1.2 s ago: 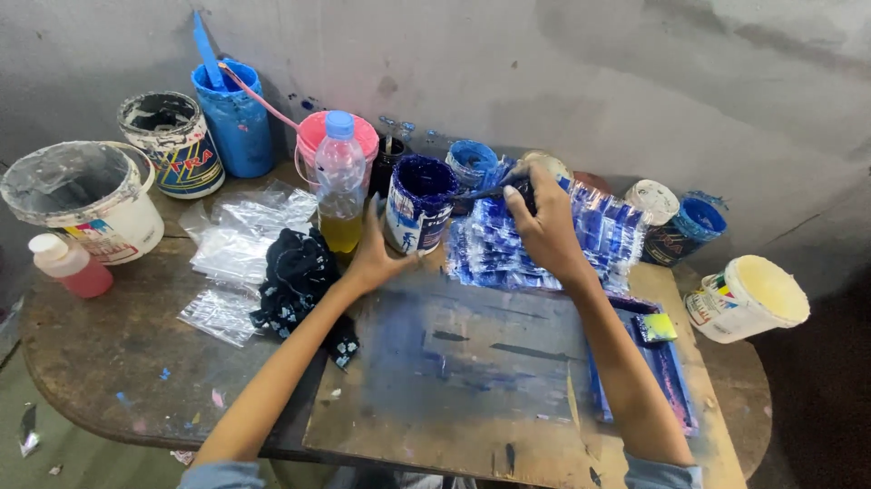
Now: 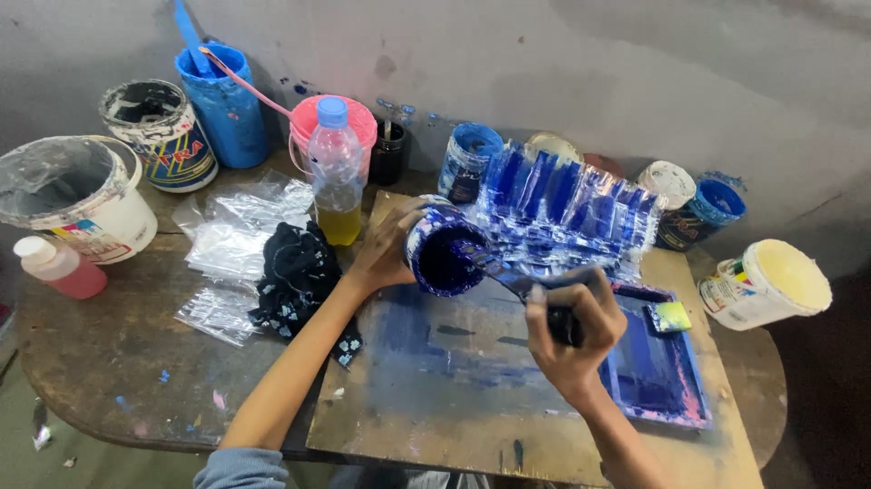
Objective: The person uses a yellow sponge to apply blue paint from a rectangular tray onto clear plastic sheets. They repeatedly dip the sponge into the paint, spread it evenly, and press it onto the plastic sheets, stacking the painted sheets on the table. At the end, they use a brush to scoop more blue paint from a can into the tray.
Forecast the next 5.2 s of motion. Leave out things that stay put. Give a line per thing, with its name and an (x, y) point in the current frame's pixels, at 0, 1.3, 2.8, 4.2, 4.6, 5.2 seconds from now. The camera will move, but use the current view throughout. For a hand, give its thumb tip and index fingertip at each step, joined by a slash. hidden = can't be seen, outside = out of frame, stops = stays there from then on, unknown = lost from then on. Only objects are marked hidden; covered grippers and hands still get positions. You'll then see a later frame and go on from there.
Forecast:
black-handled paint spatula: (524, 287) (500, 301) (523, 307) (529, 296) (510, 308) (530, 300)
right hand: (537, 290)/(547, 312) (506, 297)/(521, 326) (518, 322)/(527, 338) (551, 294)/(546, 332) (509, 317)/(522, 347) (555, 295)/(558, 328)

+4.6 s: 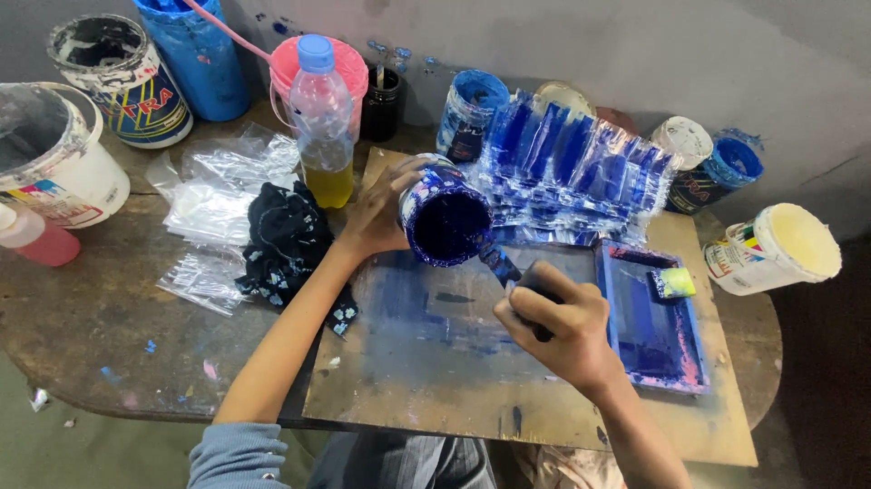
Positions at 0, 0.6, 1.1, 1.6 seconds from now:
black-handled paint spatula: (513, 280) (536, 271) (517, 266) (508, 292)
right hand: (512, 290)/(525, 322) (563, 266)/(565, 302) (542, 269)/(540, 311) (516, 293)/(537, 334)

